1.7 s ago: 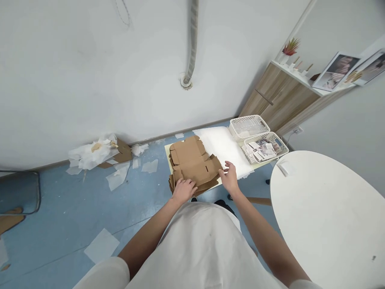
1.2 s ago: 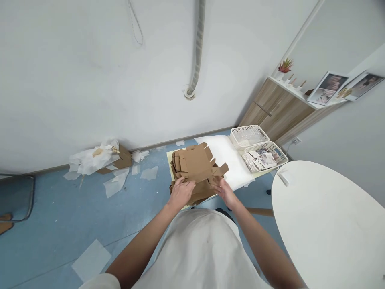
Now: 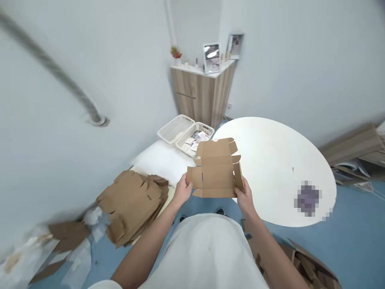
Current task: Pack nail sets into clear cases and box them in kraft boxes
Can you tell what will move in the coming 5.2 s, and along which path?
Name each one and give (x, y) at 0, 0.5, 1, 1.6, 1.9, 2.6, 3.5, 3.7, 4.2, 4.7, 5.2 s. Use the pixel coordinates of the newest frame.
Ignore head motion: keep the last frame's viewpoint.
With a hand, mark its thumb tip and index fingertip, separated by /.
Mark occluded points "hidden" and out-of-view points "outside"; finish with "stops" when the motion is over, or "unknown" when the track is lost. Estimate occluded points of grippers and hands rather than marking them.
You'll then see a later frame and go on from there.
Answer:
kraft cardboard box: (217, 170) (252, 180) (255, 179) (253, 179) (254, 176) (255, 177) (251, 178) (250, 179) (247, 179) stops
left hand: (192, 185)/(191, 174) (227, 177)/(227, 173) (228, 171)/(231, 169) (229, 170)/(229, 165) (238, 190)/(242, 183) (238, 187)/(247, 182) (235, 186)/(248, 175) (228, 185)/(240, 171) (223, 177)/(231, 167) (224, 177)/(230, 174) (228, 176)/(229, 169)
right hand: (236, 188)/(237, 175) (284, 198)/(275, 194) (281, 204)/(278, 202) (271, 206)/(276, 205) (276, 197)/(284, 196) (273, 178)/(270, 177) (247, 194)/(259, 181) (243, 198)/(255, 183) (241, 200)/(253, 184) (239, 201)/(251, 184) (238, 199)/(249, 183)

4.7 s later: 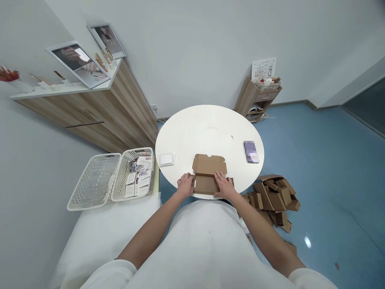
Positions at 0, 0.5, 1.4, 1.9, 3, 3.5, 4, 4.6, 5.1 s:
kraft cardboard box: (208, 174) (207, 175) (206, 177) (206, 175) (215, 165) (216, 165) stops
left hand: (190, 187)/(194, 179) (193, 184)/(190, 175) (194, 180)/(191, 183) (193, 180)/(192, 180) (213, 187)/(204, 166) (216, 188)/(205, 167) (217, 187)/(207, 167) (219, 187)/(208, 166) (219, 186)/(205, 169)
right hand: (214, 196)/(213, 174) (213, 196)/(212, 174) (214, 202)/(211, 175) (216, 198)/(211, 175) (234, 173)/(237, 167) (234, 175)/(234, 161) (236, 176)/(231, 166) (231, 170)/(233, 162) (232, 173)/(231, 172)

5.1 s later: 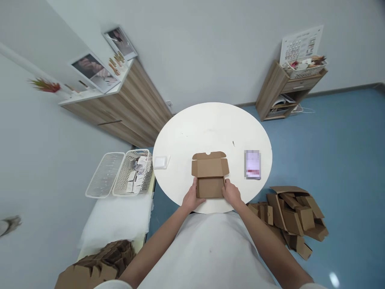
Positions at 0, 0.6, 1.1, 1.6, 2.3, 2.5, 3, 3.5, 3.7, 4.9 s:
kraft cardboard box: (210, 177) (209, 171) (206, 165) (206, 163) (206, 163) (206, 163) (206, 163) (206, 163) (206, 163) (207, 167)
clear case with white insert: (160, 162) (160, 162) (160, 162) (160, 162) (160, 162) (163, 166) (186, 171) (205, 174) (204, 175) (206, 178)
left hand: (205, 201)/(194, 178) (200, 191)/(196, 183) (198, 189)/(191, 176) (170, 180)/(164, 173) (160, 168)/(157, 161) (162, 172)/(162, 164) (182, 177)/(181, 166) (202, 180)/(202, 169) (201, 182)/(202, 171) (187, 161)/(196, 159)
right hand: (225, 187)/(225, 185) (219, 190)/(224, 181) (214, 185)/(220, 176) (198, 185)/(208, 174) (159, 168)/(169, 161) (160, 173)/(168, 165) (186, 183)/(192, 172) (204, 186)/(209, 173) (204, 186)/(207, 174) (225, 159)/(218, 159)

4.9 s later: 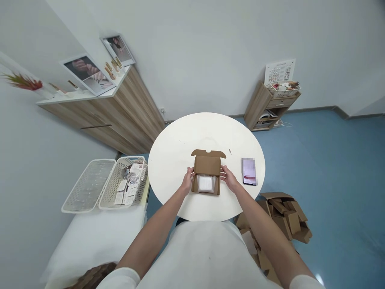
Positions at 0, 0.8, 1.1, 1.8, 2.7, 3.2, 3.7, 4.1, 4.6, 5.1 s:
kraft cardboard box: (207, 175) (207, 185) (208, 187) (207, 191) (198, 193) (198, 193) (199, 194) (199, 197) stops
left hand: (188, 168)/(195, 167) (182, 175)/(194, 175) (194, 183)/(196, 182) (196, 198)/(192, 187) (186, 193)/(186, 182) (185, 194)/(186, 185) (184, 193)/(186, 186) (185, 205)/(187, 194) (192, 203)/(185, 188) (194, 207)/(188, 188)
right hand: (225, 167)/(218, 166) (233, 175)/(220, 176) (227, 183)/(219, 182) (215, 207)/(219, 191) (214, 194)/(212, 190) (212, 197)/(213, 189) (212, 198)/(214, 192) (209, 211)/(214, 198) (212, 212)/(223, 200) (202, 223)/(208, 209)

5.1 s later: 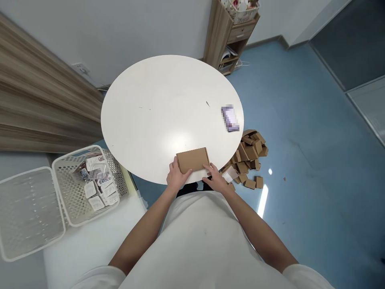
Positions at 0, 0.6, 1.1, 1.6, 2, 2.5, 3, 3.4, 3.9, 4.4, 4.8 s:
kraft cardboard box: (192, 160) (196, 161) (252, 153) (280, 160) hidden hidden hidden hidden hidden hidden hidden
left hand: (191, 170)/(176, 157) (187, 161)/(182, 158) (248, 154)/(240, 147) (277, 163)/(271, 155) (246, 158)/(237, 154) (209, 171)/(202, 169) (204, 163)/(197, 158) (203, 159)/(197, 157) (189, 164)/(182, 160) (143, 227)/(136, 220) (124, 242)/(119, 232)
right hand: (203, 179)/(204, 165) (210, 166)/(209, 153) (259, 161)/(261, 154) (279, 171)/(287, 172) (261, 159)/(267, 154) (236, 139)/(238, 128) (229, 140)/(230, 129) (225, 128)/(227, 120) (209, 137)/(207, 129) (168, 190)/(160, 181) (151, 206)/(141, 195)

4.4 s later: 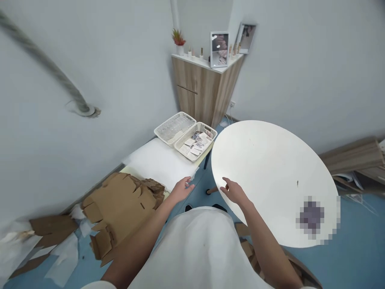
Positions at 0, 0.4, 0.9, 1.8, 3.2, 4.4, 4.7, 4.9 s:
card of dark blue press-on nails: hidden hidden (194, 136) (194, 136) (195, 137) (200, 167) (213, 186) (223, 193)
left hand: (194, 186)/(192, 178) (184, 178)/(183, 172) (187, 157)/(186, 155) (200, 146)/(197, 145) (196, 138)/(192, 137) (194, 164)/(192, 162) (211, 177)/(210, 174) (224, 183)/(223, 179)
right hand: (223, 189)/(223, 179) (208, 183)/(209, 172) (201, 162)/(200, 155) (201, 145)/(202, 141) (196, 139)/(195, 133) (208, 173)/(211, 168) (223, 187)/(224, 182) (233, 195)/(232, 191)

